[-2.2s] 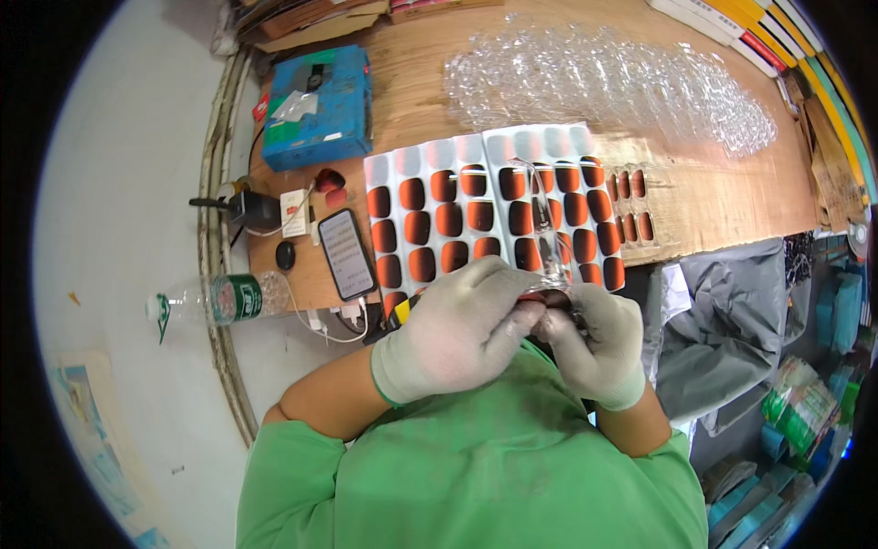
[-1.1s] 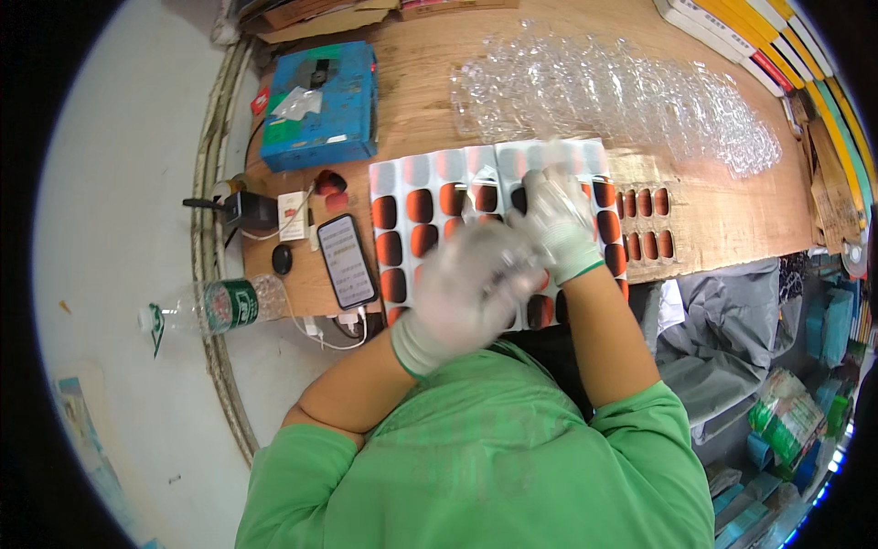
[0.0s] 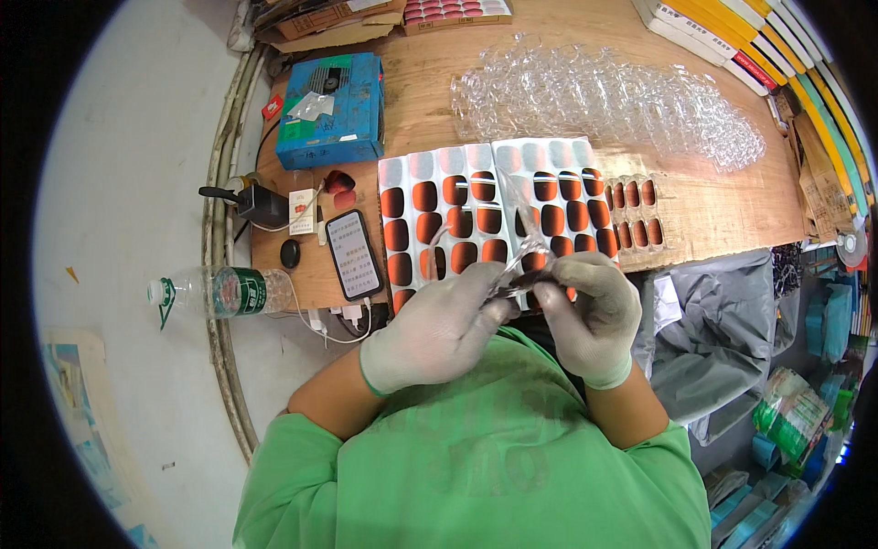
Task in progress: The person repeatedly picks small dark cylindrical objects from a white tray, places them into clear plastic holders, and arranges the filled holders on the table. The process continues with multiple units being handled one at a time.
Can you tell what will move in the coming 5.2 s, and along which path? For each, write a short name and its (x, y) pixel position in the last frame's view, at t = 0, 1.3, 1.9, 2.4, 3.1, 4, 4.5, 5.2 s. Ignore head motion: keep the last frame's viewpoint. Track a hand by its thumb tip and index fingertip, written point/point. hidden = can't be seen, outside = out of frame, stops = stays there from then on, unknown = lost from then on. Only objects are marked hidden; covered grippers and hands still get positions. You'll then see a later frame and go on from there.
clear-framed sunglasses: (510, 279) (534, 308) (542, 270) (549, 252) (553, 277) (555, 304) (559, 302) (563, 289)
red-brown tinted lens: (535, 279) (554, 304) (548, 268) (580, 284) hidden hidden hidden hidden
red-brown tinted lens: (483, 185) (483, 185) (483, 185) (489, 213) (501, 275) (545, 309) (551, 302) (558, 294)
left hand: (499, 299)/(502, 278) (519, 321)/(524, 307) (525, 292)/(527, 262) (480, 196)/(464, 173) (532, 288)/(535, 273) (533, 322)/(543, 308) (535, 309)/(546, 294) (543, 306)/(545, 280)
right hand: (542, 287)/(554, 275) (568, 317)/(553, 308) (544, 284)/(565, 254) (590, 304)/(581, 282) (550, 312)/(541, 289) (555, 326)/(533, 322) (563, 318)/(540, 309) (559, 304)/(556, 295)

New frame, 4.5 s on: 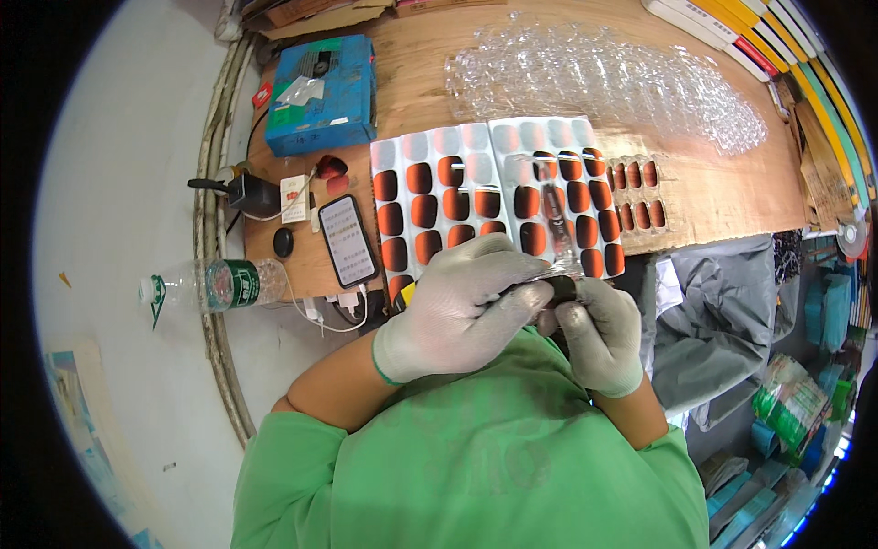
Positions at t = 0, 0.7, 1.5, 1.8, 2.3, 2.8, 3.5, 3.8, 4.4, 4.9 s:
clear-framed sunglasses: (562, 288) (566, 275) (663, 190) stops
clear-framed sunglasses: hidden hidden (450, 75) (460, 37) (504, 235) (523, 275) (548, 283) (510, 287) (546, 230) (544, 255)
red-brown tinted lens: (545, 166) (545, 166) (545, 166) (545, 164) (529, 226) (542, 268) (566, 281) (521, 289) (545, 270) hidden
red-brown tinted lens: (386, 184) (386, 184) (386, 184) (386, 184) (386, 184) (386, 184) (386, 184) (386, 184) (380, 184) (466, 252)
left hand: (537, 295)/(549, 280) (546, 292)/(547, 265) (439, 80)/(427, 70) (439, 72)/(434, 68) (504, 257)/(506, 240) (522, 296)/(521, 271) (537, 302)/(546, 264) (490, 321)/(501, 291) (378, 173)/(375, 182) (503, 264)/(496, 247)
right hand: (567, 305)/(542, 295) (562, 290)/(559, 280) (656, 171)/(661, 163) (548, 180)/(558, 164) (543, 241)/(544, 222) (552, 276)/(559, 282) (558, 298)/(565, 283) (516, 313)/(536, 265) (548, 300)/(538, 248) (520, 297)/(516, 256)

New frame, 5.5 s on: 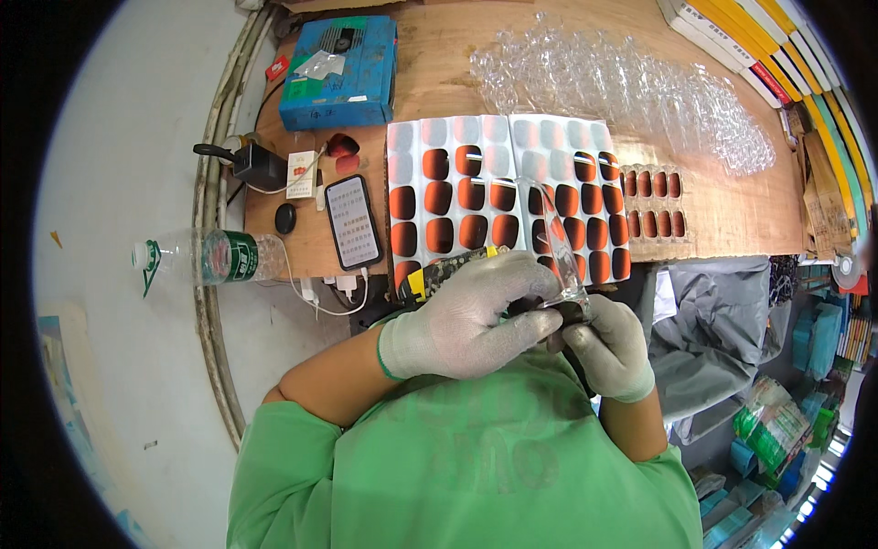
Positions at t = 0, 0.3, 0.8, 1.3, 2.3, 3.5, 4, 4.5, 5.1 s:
clear-framed sunglasses: (571, 305) (585, 294) (586, 314) (577, 194) (689, 202) stops
clear-framed sunglasses: hidden hidden hidden hidden (445, 58) (533, 276) (544, 271) (535, 266) (526, 265)
red-brown tinted lens: (549, 310) (582, 322) (605, 367) (623, 191) hidden hidden hidden hidden hidden
red-brown tinted lens: (608, 166) (608, 166) (608, 166) (608, 166) (607, 167) (557, 273) (566, 269) (552, 264) (542, 266)
left hand: (548, 320)/(547, 304) (571, 321)/(570, 308) (578, 366)/(578, 338) (592, 206)/(590, 186) (461, 38)/(454, 47) (529, 300)/(542, 277) (534, 296)/(536, 276) (522, 285)/(526, 260) (515, 299)/(524, 269)
right hand: (572, 329)/(553, 324) (590, 325)/(573, 313) (586, 359)/(584, 340) (599, 218)/(597, 210) (604, 167)/(618, 161) (572, 291)/(560, 275) (583, 280)/(561, 268) (561, 271)/(552, 272) (537, 291)/(551, 269)

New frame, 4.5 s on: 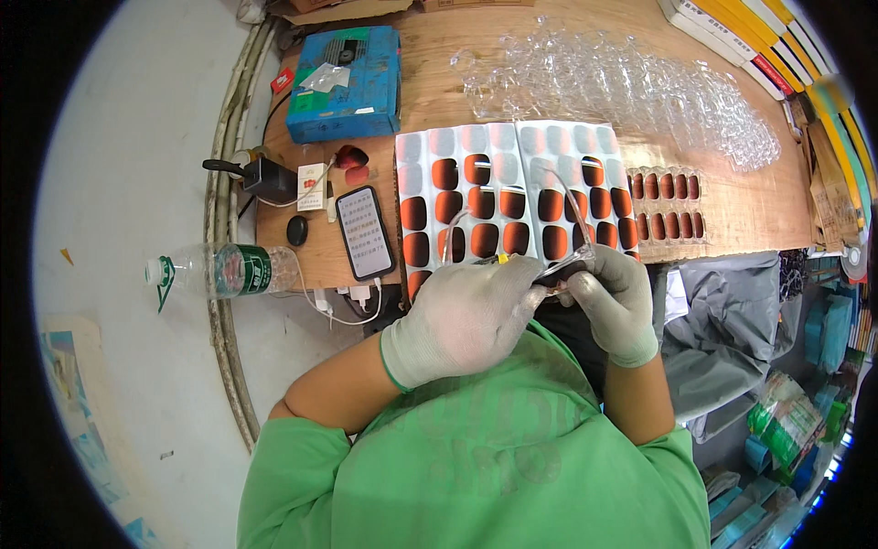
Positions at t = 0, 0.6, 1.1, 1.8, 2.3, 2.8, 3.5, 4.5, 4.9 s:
clear-framed sunglasses: (546, 274) (538, 271) (588, 240) (587, 256) (557, 263) (570, 263) (599, 244) (691, 200) (692, 201)
clear-framed sunglasses: hidden hidden hidden hidden hidden hidden hidden (445, 89) (474, 106)
red-brown tinted lens: (562, 273) (553, 276) (593, 281) hidden hidden hidden hidden hidden hidden
red-brown tinted lens: (444, 173) (444, 173) (444, 173) (492, 244) (541, 272) (560, 274) (575, 257) hidden hidden
left hand: (533, 294)/(537, 269) (526, 307)/(534, 278) (449, 183)/(428, 163) (520, 242)/(503, 234) (528, 281)/(536, 268) (540, 285)/(548, 268) (558, 263)/(562, 242) (449, 67)/(445, 75) (492, 119)/(488, 109)
right hand: (572, 278)/(563, 280) (548, 299)/(562, 277) (591, 311)/(581, 268) (579, 296)/(583, 239) (559, 294)/(542, 295) (577, 292)/(557, 281) (609, 269)/(608, 257) (688, 189)/(691, 183) (586, 183)/(599, 167)

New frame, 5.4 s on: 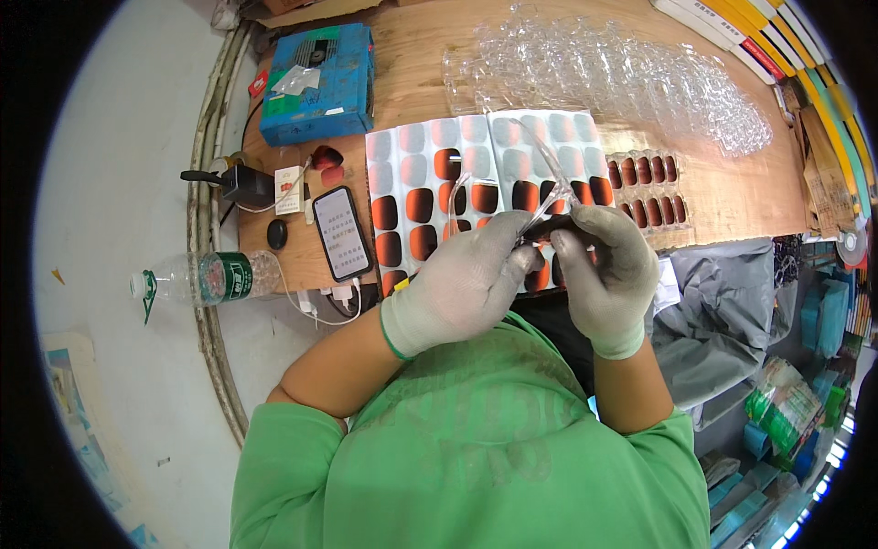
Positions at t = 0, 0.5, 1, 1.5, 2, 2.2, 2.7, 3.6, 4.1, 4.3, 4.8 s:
clear-framed sunglasses: (528, 231) (565, 266) (573, 259) (546, 294) (594, 234) (564, 229) (553, 251) (549, 269) (563, 275) (567, 264) (700, 183)
red-brown tinted lens: (551, 228) (583, 262) (594, 265) (553, 301) (580, 276) hidden hidden hidden hidden hidden hidden
red-brown tinted lens: (447, 163) (447, 163) (447, 163) (447, 163) (453, 159) (536, 225) (548, 256) (546, 277) (558, 283) (562, 269) hidden
left hand: (518, 247)/(525, 224) (552, 286)/(554, 266) (563, 275)/(567, 248) (521, 302)/(526, 273) (462, 163)/(444, 157) (518, 221)/(509, 204) (533, 258)/(551, 241) (529, 292)/(529, 273) (543, 305)/(542, 283) (543, 283)/(542, 261) (440, 89)/(427, 57)
right hand: (560, 240)/(571, 217) (595, 264)/(589, 266) (595, 281)/(591, 263) (550, 300)/(568, 271) (579, 287)/(587, 216) (561, 266)/(567, 218) (565, 273)/(552, 265) (567, 291)/(549, 286) (568, 300)/(555, 290) (565, 285)/(560, 269) (697, 179)/(696, 180)

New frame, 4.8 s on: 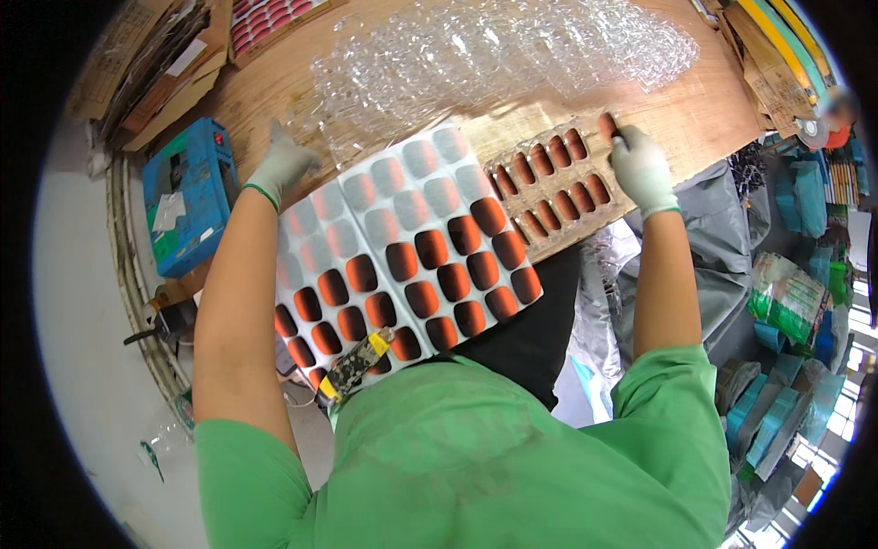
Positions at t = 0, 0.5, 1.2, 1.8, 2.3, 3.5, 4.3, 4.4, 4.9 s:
clear-framed sunglasses: (617, 145) (600, 165) stops
clear-framed sunglasses: hidden (259, 137) (381, 348) (368, 402) (413, 382) (424, 411) (427, 362) (482, 337) (462, 336)
red-brown tinted lens: (402, 261) (402, 261) (399, 341) (383, 395) (435, 371) (447, 408) (473, 387) (483, 375) hidden
red-brown tinted lens: (361, 273) (361, 273) (361, 273) (361, 273) (361, 273) (361, 273) (365, 260) (366, 259) (420, 362)
left hand: (300, 150)/(278, 120) (272, 159)/(260, 144) (381, 364)/(380, 334) (372, 425)/(371, 404) (406, 400)/(405, 379) (414, 430)/(410, 398) (373, 271)/(342, 250) (374, 267)/(342, 249) (446, 382)/(419, 361)
right hand: (614, 139)/(614, 138) (437, 251)/(443, 223) (417, 349)/(407, 335) (401, 408)/(408, 395) (450, 383)/(450, 374) (446, 423)/(446, 408) (491, 403)/(480, 375) (491, 393)/(472, 333) (451, 381)/(450, 343)

